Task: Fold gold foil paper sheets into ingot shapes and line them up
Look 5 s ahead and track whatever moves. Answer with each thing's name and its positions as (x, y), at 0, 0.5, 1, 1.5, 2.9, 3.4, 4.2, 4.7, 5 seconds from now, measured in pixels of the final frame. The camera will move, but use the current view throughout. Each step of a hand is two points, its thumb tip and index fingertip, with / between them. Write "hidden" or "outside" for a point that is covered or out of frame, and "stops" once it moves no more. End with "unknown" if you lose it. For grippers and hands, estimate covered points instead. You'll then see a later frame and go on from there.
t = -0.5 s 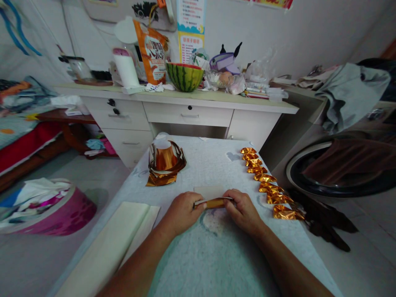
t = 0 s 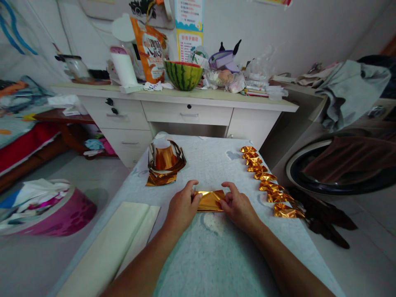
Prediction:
left hand: (200, 195)/(200, 184) (198, 194)/(200, 191) (207, 206)/(211, 210) (206, 209)/(209, 214) (211, 219)/(212, 201) stops
right hand: (222, 201)/(221, 187) (223, 199)/(223, 184) (225, 199)/(225, 184) (225, 199)/(224, 186) (223, 204)/(216, 203) (223, 211)/(216, 201) (221, 208)/(215, 198) stops

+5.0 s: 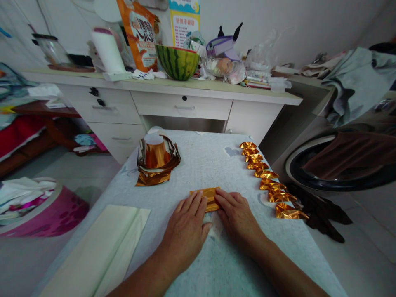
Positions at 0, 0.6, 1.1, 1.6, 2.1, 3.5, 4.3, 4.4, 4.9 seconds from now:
left hand: (206, 223)/(207, 200) (204, 219)/(206, 200) (206, 219)/(206, 201) (195, 216)/(206, 201) (196, 215)/(206, 201) (202, 213)/(207, 199) (201, 212)/(208, 198) (199, 212)/(208, 198) (195, 215)/(206, 199)
right hand: (219, 209)/(213, 197) (219, 209)/(213, 198) (219, 210)/(213, 199) (219, 211)/(214, 200) (220, 210)/(213, 199) (219, 207)/(213, 194) (219, 205)/(213, 194) (216, 206)/(213, 195) (207, 211)/(214, 198)

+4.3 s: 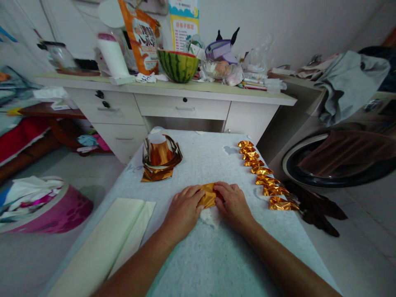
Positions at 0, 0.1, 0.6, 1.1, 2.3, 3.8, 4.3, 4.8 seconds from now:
left hand: (201, 205)/(207, 193) (200, 205)/(207, 193) (196, 207)/(206, 193) (194, 207)/(205, 192) (192, 207)/(205, 193) (200, 201)/(202, 206) (199, 199)/(199, 204) (198, 199)/(197, 202)
right hand: (218, 198)/(213, 188) (215, 200)/(212, 190) (207, 204)/(213, 192) (207, 205)/(213, 192) (234, 194)/(227, 180) (222, 200)/(219, 204) (220, 198)/(221, 200) (220, 198)/(222, 200)

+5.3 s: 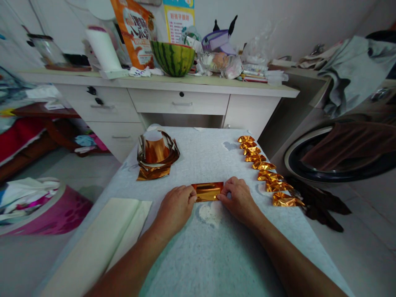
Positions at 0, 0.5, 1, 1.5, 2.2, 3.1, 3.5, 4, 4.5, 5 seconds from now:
right hand: (220, 195)/(223, 198) (220, 195)/(223, 198) (220, 194)/(223, 197) (219, 192)/(218, 194) (214, 196)/(214, 200) (208, 196)/(213, 193) (203, 196)/(213, 191) (214, 196)/(218, 190) (230, 193)/(228, 189) (212, 199)/(207, 202)

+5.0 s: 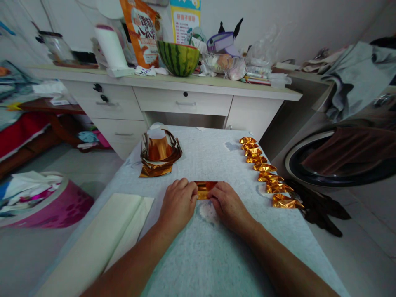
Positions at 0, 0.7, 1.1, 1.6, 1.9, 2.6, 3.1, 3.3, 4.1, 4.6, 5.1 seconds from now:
gold foil paper sheet with white back: (205, 190) (205, 190) (207, 190) (209, 189) (211, 186) (208, 182) (209, 192) (210, 193) (209, 191) (212, 179) (205, 188)
left hand: (194, 196)/(195, 196) (190, 195)/(193, 194) (188, 194)/(189, 183) (196, 196)/(197, 192) (196, 194)/(196, 192) (196, 185)/(192, 187) (200, 186)/(199, 185) (199, 183)/(198, 185) (195, 183)/(194, 186) (199, 186)/(200, 187) (193, 198)/(205, 194)
right hand: (213, 198)/(208, 201) (215, 199)/(209, 199) (216, 199)/(211, 198) (222, 195)/(222, 178) (224, 193)/(220, 189) (222, 188)/(223, 174) (226, 182)/(224, 188) (226, 182)/(225, 189) (227, 182)/(228, 186) (226, 187)/(223, 188) (207, 207)/(208, 212)

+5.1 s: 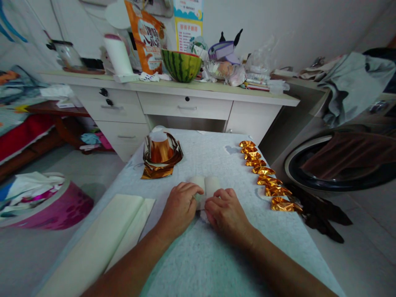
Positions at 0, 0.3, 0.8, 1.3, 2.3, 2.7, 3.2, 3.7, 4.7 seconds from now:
gold foil paper sheet with white back: (205, 191) (206, 192) (210, 198) (207, 199) (203, 198) (203, 195) stops
left hand: (193, 200)/(205, 196) (202, 204)/(207, 202) (198, 211)/(209, 205) (191, 204)/(203, 201) (194, 206)/(202, 201) (201, 206)/(198, 205) (194, 197)/(192, 200) stops
right hand: (207, 209)/(208, 214) (216, 203)/(210, 201) (222, 190)/(215, 179) (226, 205)/(213, 199) (215, 205)/(209, 208) (214, 201)/(209, 202) (216, 199)/(214, 196) (216, 199)/(217, 186) (212, 203)/(207, 193)

